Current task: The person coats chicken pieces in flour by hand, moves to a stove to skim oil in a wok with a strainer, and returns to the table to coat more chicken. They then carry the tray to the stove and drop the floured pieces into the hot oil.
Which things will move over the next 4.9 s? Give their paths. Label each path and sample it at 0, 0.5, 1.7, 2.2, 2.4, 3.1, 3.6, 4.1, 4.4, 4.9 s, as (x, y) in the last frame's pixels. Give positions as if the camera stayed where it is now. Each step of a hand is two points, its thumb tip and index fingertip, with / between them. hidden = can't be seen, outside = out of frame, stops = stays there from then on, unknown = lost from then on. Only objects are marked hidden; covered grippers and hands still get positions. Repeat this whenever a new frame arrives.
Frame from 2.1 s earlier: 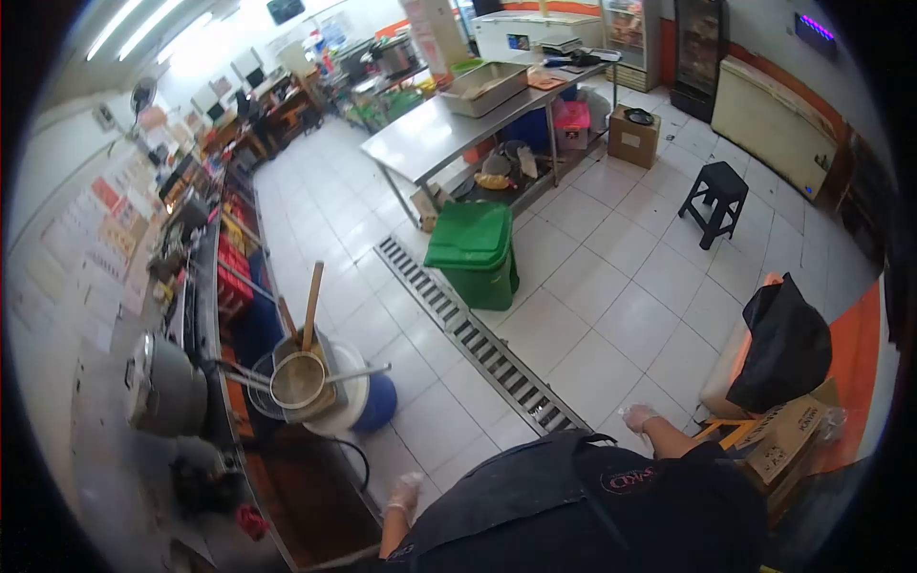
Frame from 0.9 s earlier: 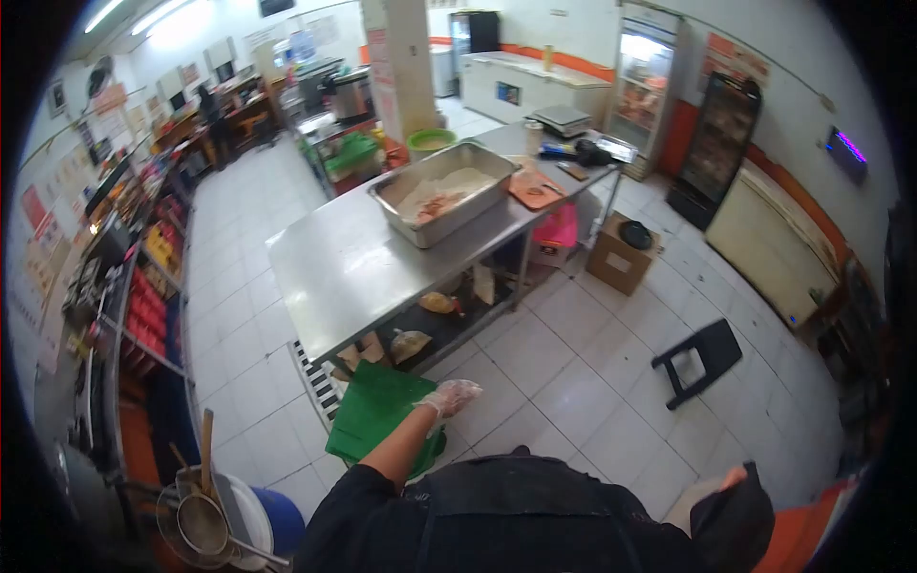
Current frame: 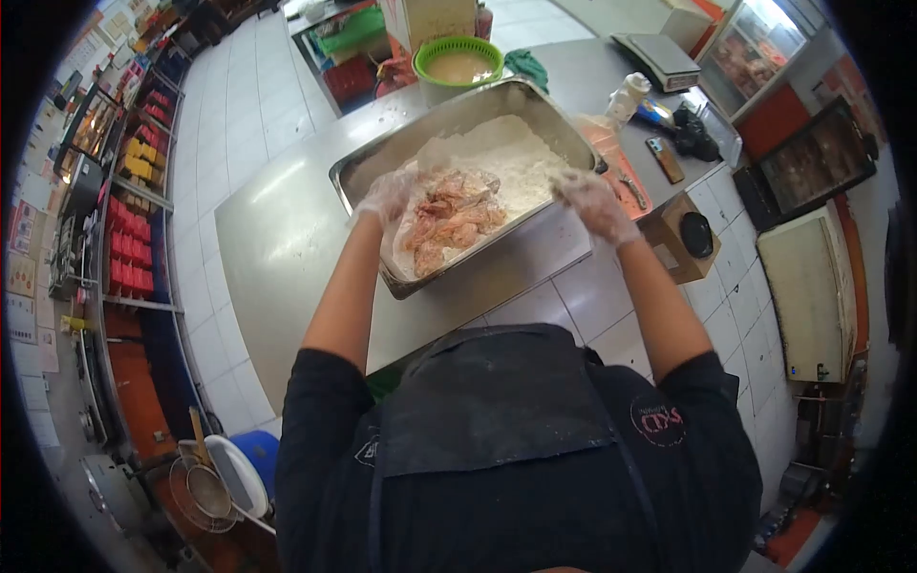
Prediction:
heap of raw chicken pieces: (453, 218) (452, 211) (450, 209) (452, 194) (448, 206) (483, 196) (483, 177) (486, 192) (455, 206) (469, 212)
left hand: (412, 179)/(409, 175) (416, 211)/(410, 222) (418, 173)/(414, 185) (518, 175)/(515, 165) (497, 184)/(490, 188) (509, 166)/(494, 164) (487, 119)/(479, 130) (493, 154)/(479, 161) (506, 217)/(499, 215) (489, 190)/(484, 189)
right hand: (564, 186)/(555, 188) (511, 156)/(506, 163) (509, 188)/(510, 181) (529, 130)/(523, 127) (536, 131)/(531, 131) (552, 129)/(543, 124) (554, 124)/(547, 120) (548, 164)/(548, 168) stops

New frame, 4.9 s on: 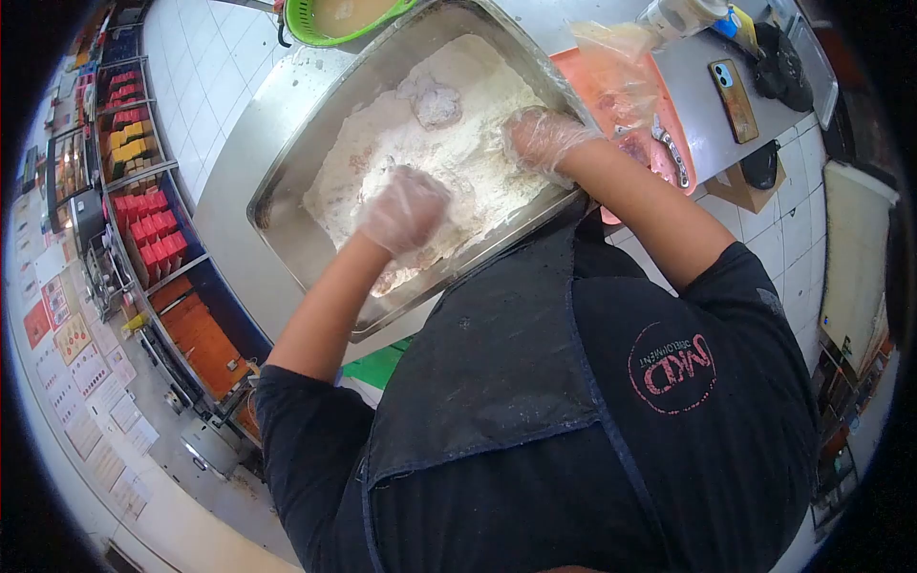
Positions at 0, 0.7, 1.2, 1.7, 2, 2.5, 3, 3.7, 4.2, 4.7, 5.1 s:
small floured chicken piece: (436, 103) (436, 103) (436, 103) (436, 103) (436, 103) (436, 103) (436, 103) (434, 107) (449, 111) (452, 125) (429, 96)
small floured chicken piece: hidden hidden (446, 209) (465, 143) (465, 140) (387, 118) (346, 4) hidden hidden hidden hidden
small floured chicken piece: (415, 186) (397, 131) stops
heap of raw chicken pieces: (401, 241) (401, 221) stops
left hand: (422, 207)/(415, 206) (321, 201)/(317, 188) (354, 233)/(352, 223) (345, 255)/(338, 247) (350, 274)/(341, 263) (371, 299)/(363, 303) stops
right hand: (520, 144)/(522, 143) (495, 141)/(496, 132) (461, 221)/(476, 214) (477, 125)/(456, 130) (475, 120)/(476, 115) (379, 102)/(382, 92) (333, 2)/outside (436, 124)/(420, 107) (455, 100)/(462, 73) (463, 137)/(466, 121) (425, 117)/(432, 98)

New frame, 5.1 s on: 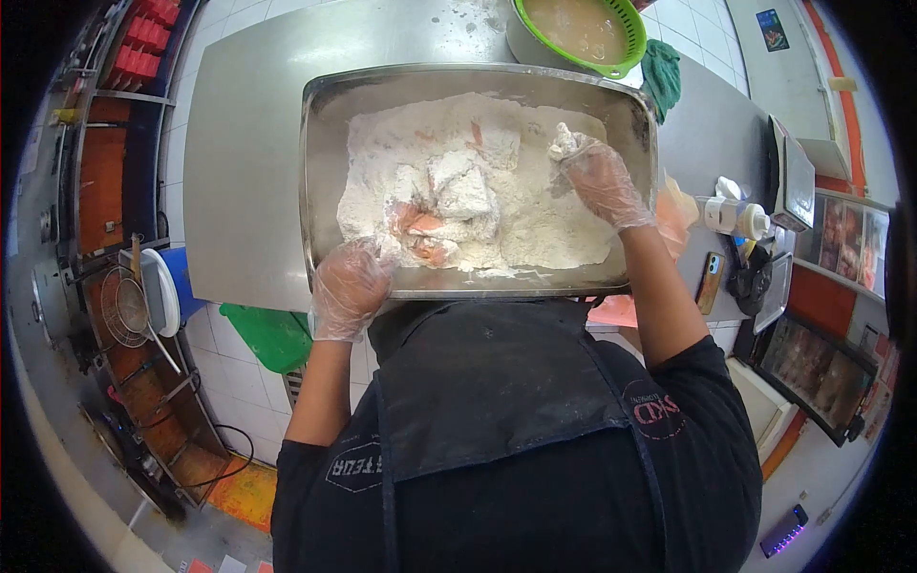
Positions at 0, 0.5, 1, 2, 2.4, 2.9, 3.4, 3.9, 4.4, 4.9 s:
small floured chicken piece: (567, 145) (597, 37) hidden hidden hidden hidden hidden hidden hidden hidden
small floured chicken piece: hidden hidden (516, 127) (568, 153) (563, 142) (563, 142) (563, 142) (563, 142) (563, 142) hidden
heap of raw chicken pieces: (444, 209) (444, 209) (444, 209) (444, 209) (444, 209) (444, 209) (444, 209) (454, 217) (472, 196) (472, 178)
left hand: (390, 262)/(373, 258) (390, 261)/(374, 256) (391, 260)/(374, 259) (394, 256)/(377, 253) (392, 258)/(373, 255) (390, 257)/(377, 250) (377, 181)/(369, 175) (428, 183)/(435, 196) (417, 209)/(414, 224) (393, 135)/(393, 134)
right hand: (566, 160)/(573, 150) (593, 27)/(602, 6) (539, 138)/(531, 127) (569, 178)/(582, 168) (492, 258)/(499, 253) (575, 234)/(571, 218) (500, 123)/(501, 130) (472, 140)/(472, 159) (521, 206)/(525, 212) (582, 118)/(575, 114)

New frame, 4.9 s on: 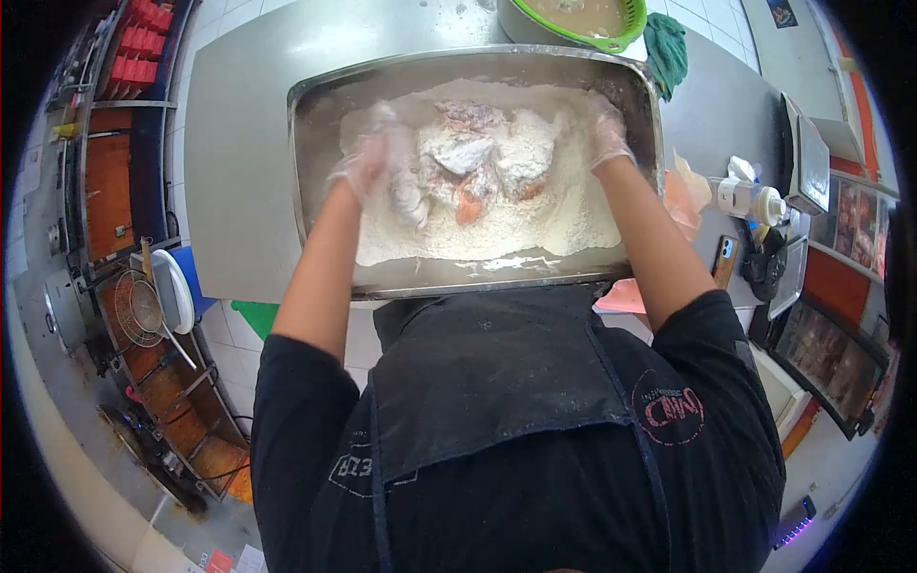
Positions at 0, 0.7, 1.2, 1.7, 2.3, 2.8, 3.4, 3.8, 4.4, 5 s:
heap of raw chicken pieces: (473, 163) (476, 172) (467, 173) (467, 186) (479, 175) (489, 170) (479, 180) (474, 166) (476, 173) (495, 179)
left hand: (387, 124)/(389, 123) (401, 130)/(399, 130) (438, 108)/(435, 115) (402, 171)/(380, 165) (410, 177)/(424, 188) (415, 145)/(430, 154) (412, 144)/(416, 163) (438, 145)/(468, 143) (439, 150)/(460, 149) (451, 157)/(496, 158)
right hand: (586, 96)/(579, 93) (549, 108)/(510, 122) (526, 98)/(510, 100) (534, 139)/(539, 143) (554, 176)/(561, 171) (554, 140)/(540, 122) (542, 123)/(551, 130) (501, 157)/(501, 158) (492, 174)/(487, 167) (473, 165)/(472, 130)

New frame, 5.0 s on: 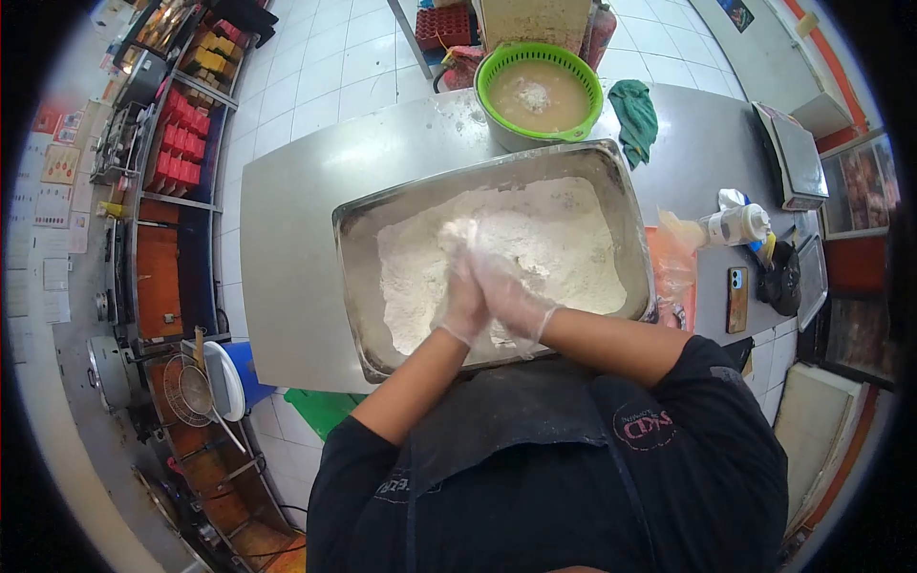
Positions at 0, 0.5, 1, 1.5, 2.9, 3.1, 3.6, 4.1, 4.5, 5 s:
green plastic colander: (539, 93) (539, 93) (538, 91) (537, 92) (545, 83) (547, 80) (551, 79) (508, 259) (500, 150) (537, 97)
batch of wet battered chicken pieces: hidden hidden hidden hidden (550, 88) (549, 88) (551, 83) (540, 194) (523, 298) (523, 298)
left hand: (463, 258)/(497, 254) (431, 264)/(459, 252) (433, 277)/(463, 267) (410, 275)/(442, 267) (426, 282)/(451, 278) (433, 283)/(451, 280) (443, 285)/(451, 277) (421, 280)/(429, 263) (388, 273)/(394, 257) (426, 291)/(414, 290)
right hand: (481, 262)/(478, 234) (559, 166)/(546, 168) (599, 117)/(583, 122) (594, 133)/(581, 143) (574, 128)/(574, 125) (579, 127)/(575, 127) (591, 134)/(588, 133) (576, 252)/(566, 235) (575, 179)/(574, 167) (562, 214)/(566, 184)

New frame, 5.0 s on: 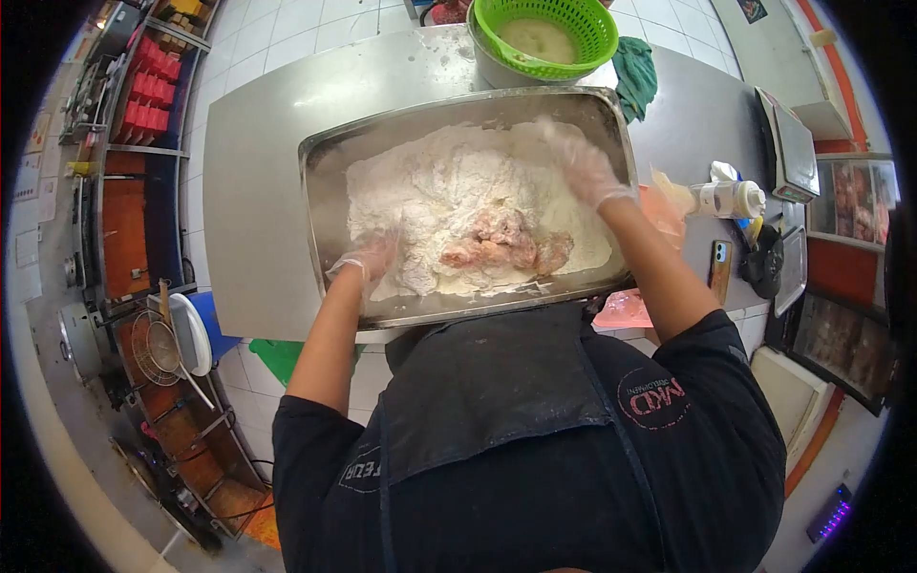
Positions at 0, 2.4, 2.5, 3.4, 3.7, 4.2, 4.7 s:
heap of raw chicken pieces: (480, 212) (460, 201) (465, 200) (470, 223) (467, 209) (454, 207) (456, 202)
left hand: (397, 232)/(383, 231) (428, 174)/(458, 172) (429, 179)/(443, 177) (396, 209)/(418, 228) (442, 200)/(478, 206) (369, 180)/(375, 186) (405, 163)/(417, 149)
right hand: (551, 158)/(558, 128) (481, 181)/(473, 185) (495, 180)/(491, 183) (518, 194)/(520, 206) (495, 211)/(490, 218) (522, 147)/(521, 153) (498, 176)/(492, 170)

